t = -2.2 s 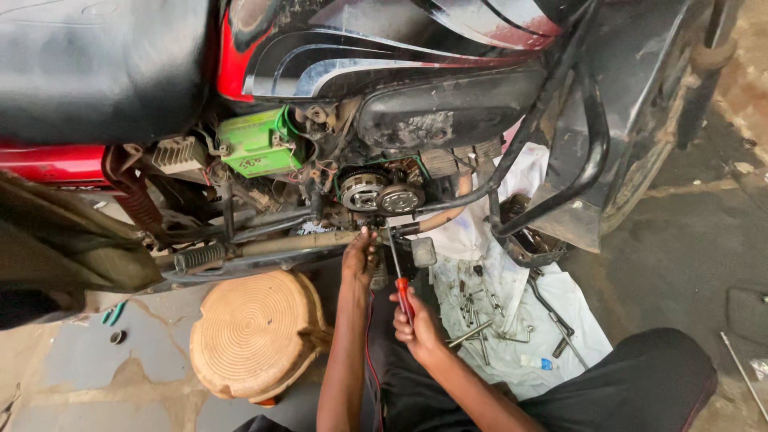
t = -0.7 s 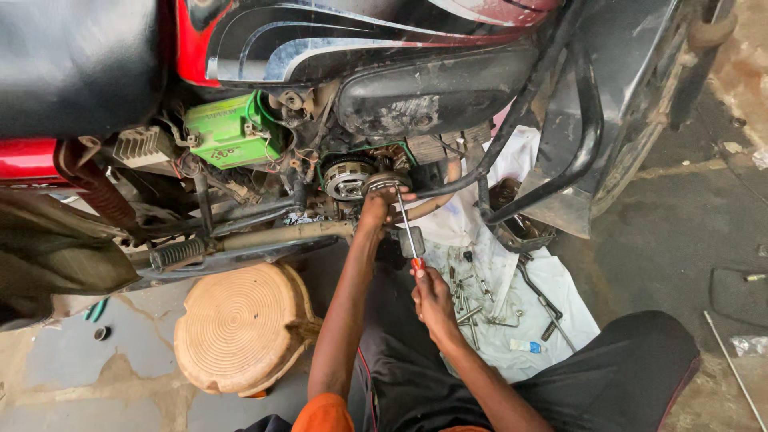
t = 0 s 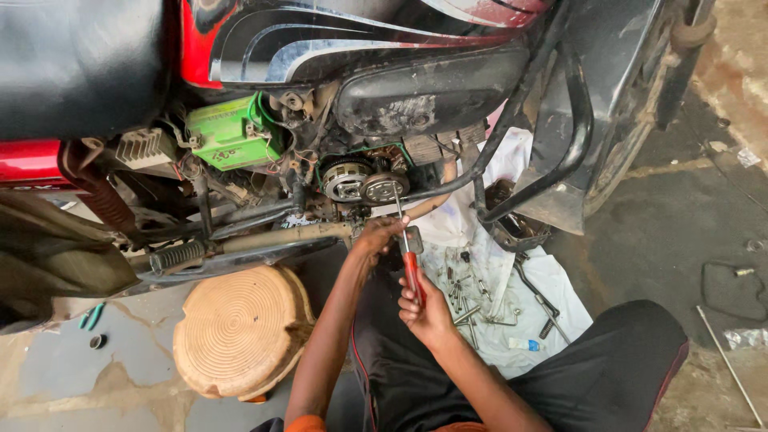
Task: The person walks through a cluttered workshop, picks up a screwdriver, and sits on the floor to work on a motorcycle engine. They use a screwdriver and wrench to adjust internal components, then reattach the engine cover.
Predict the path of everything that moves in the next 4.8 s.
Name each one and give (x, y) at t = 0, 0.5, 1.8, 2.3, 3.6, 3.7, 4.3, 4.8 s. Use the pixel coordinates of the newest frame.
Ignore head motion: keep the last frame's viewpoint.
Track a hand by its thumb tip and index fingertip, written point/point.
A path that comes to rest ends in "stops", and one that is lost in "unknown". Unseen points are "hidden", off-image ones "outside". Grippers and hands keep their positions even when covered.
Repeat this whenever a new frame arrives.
red-handled screwdriver: (409, 257) (406, 249) (406, 253) (405, 253) (412, 253) (413, 252) (421, 255) (414, 300)
left hand: (405, 220)/(408, 231) (407, 230)/(415, 235) (407, 231)/(406, 239) (405, 233)/(408, 239) (356, 251)/(366, 245) (355, 249)/(367, 245) (364, 234)/(375, 227) (361, 230)/(373, 226)
right hand: (415, 269)/(401, 277) (420, 269)/(401, 277) (415, 277)/(407, 278) (417, 267)/(398, 276) (417, 261)/(404, 266) (415, 262)/(408, 264) (431, 272)/(412, 268) (425, 316)/(418, 305)

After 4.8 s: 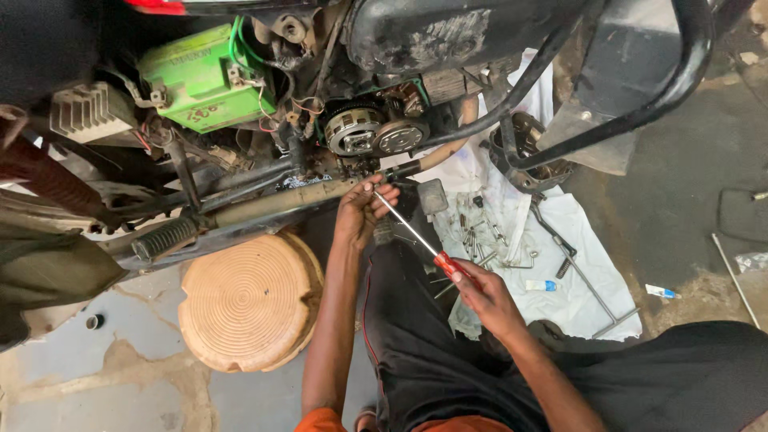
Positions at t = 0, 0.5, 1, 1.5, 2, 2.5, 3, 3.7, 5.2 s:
red-handled screwdriver: (439, 258) (446, 250) (422, 228) (418, 224) (412, 218) (414, 222) (413, 226) (412, 216) (406, 219)
left hand: (368, 183)/(381, 177) (389, 166)/(402, 170) (382, 144)/(405, 142) (389, 161)/(412, 165) (406, 194)/(409, 195) (408, 191)/(410, 192) (401, 196)/(409, 195) (405, 188)/(413, 185) (402, 188)/(407, 186)
right hand: (454, 275)/(443, 262) (453, 272)/(456, 247) (426, 246)/(427, 229) (427, 240)/(422, 225) (427, 246)/(411, 247) (412, 255)/(429, 226) (418, 240)/(413, 225) (430, 241)/(406, 240) (414, 241)/(403, 245)

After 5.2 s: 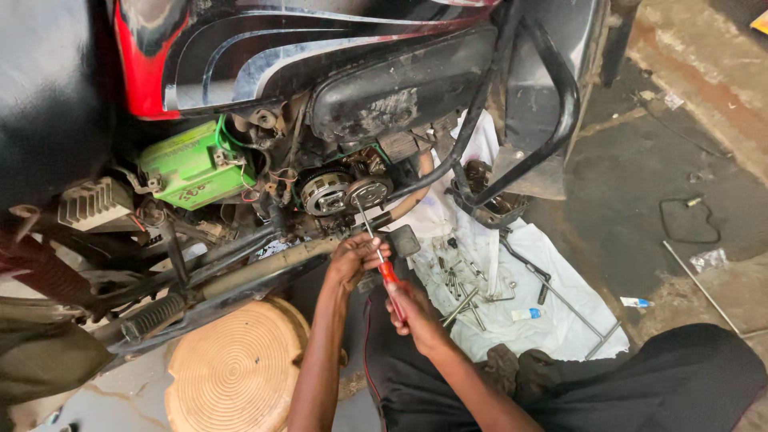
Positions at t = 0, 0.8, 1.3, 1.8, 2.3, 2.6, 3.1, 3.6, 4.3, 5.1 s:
red-handled screwdriver: (385, 268) (394, 261) (388, 269) (419, 269) (415, 263) (414, 263) (411, 261) (412, 261) (410, 262) (405, 269)
left hand: (377, 240)/(382, 238) (384, 237)/(392, 233) (378, 238)/(388, 235) (401, 236)/(410, 235) (398, 230)/(408, 229) (397, 230)/(408, 229) (405, 233)/(407, 236) (406, 234)/(408, 235) (404, 233)/(413, 235) (394, 233)/(403, 233)
right hand: (395, 287)/(385, 292) (399, 279)/(396, 282) (398, 269)/(383, 274) (419, 277)/(413, 274) (415, 271)/(411, 265) (414, 270)/(415, 260) (422, 277)/(408, 286) (427, 278)/(416, 283) (413, 266)/(408, 273) (415, 265)/(404, 285)

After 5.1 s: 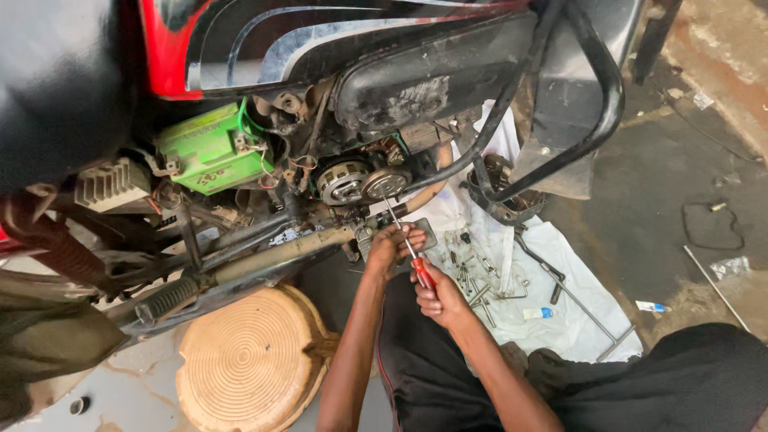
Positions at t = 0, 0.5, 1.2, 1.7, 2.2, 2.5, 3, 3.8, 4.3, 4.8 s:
red-handled screwdriver: (418, 263) (414, 259) (432, 249) (434, 244) (432, 246) (433, 245) (442, 245) (432, 259) (439, 267) (432, 257)
left hand: (408, 225)/(416, 226) (398, 224)/(407, 226) (414, 217)/(423, 216) (420, 219)/(425, 219) (425, 220)/(426, 222) (423, 220)/(429, 217) (396, 206)/(395, 195) (401, 195)/(399, 173) (395, 218)/(386, 204) (398, 214)/(402, 203)
right hand: (428, 259)/(416, 279) (421, 273)/(409, 279) (433, 263)/(435, 259) (457, 263)/(435, 270) (445, 268)/(443, 262) (446, 262)/(433, 262) (447, 255)/(440, 257) (438, 260)/(429, 258) (437, 276)/(433, 269) (429, 266)/(428, 258)

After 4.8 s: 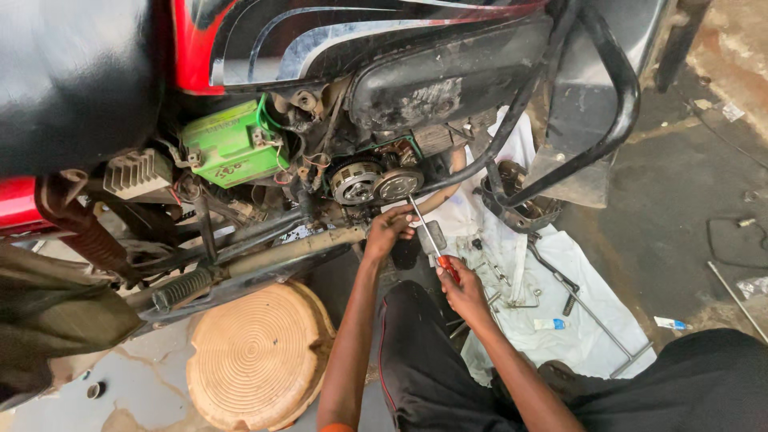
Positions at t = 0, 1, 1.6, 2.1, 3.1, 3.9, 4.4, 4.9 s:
red-handled screwdriver: (442, 260) (440, 263) (437, 263) (440, 273) (418, 266) (418, 268) (418, 277) (418, 271)
left hand: (410, 217)/(414, 206) (412, 224)/(416, 212) (414, 228)/(416, 211) (416, 237)/(417, 217) (389, 206)/(403, 203) (387, 210)/(401, 206) stops
right hand: (439, 270)/(438, 262) (437, 270)/(440, 261) (440, 265)/(433, 270) (451, 266)/(437, 284) (421, 265)/(412, 277) (418, 268)/(417, 274) (427, 269)/(409, 283) (421, 277)/(417, 281)

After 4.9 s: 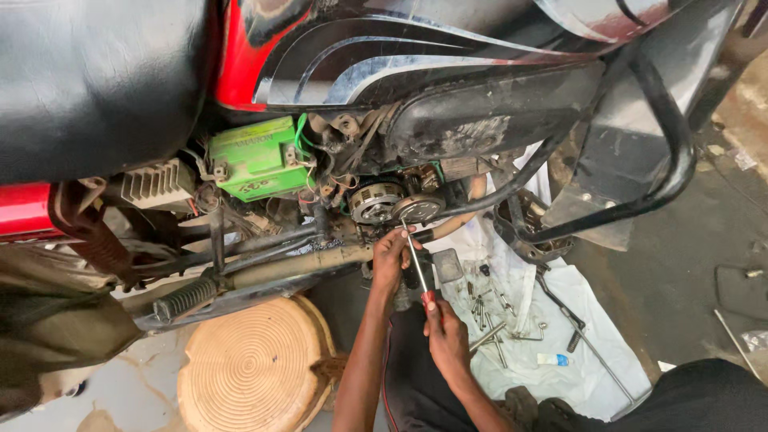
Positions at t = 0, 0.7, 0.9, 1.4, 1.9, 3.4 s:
red-handled screwdriver: (427, 295) (427, 293) (440, 289) (438, 282) (438, 285) (449, 294)
left hand: (404, 232)/(415, 229) (407, 232)/(421, 231) (412, 238)/(426, 231) (419, 248)/(426, 228) (420, 253)/(426, 229) (432, 273)/(438, 258)
right hand: (431, 303)/(425, 305) (436, 301)/(421, 311) (447, 298)/(433, 308) (444, 289)/(432, 300) (446, 292)/(431, 302) (459, 293)/(441, 293)

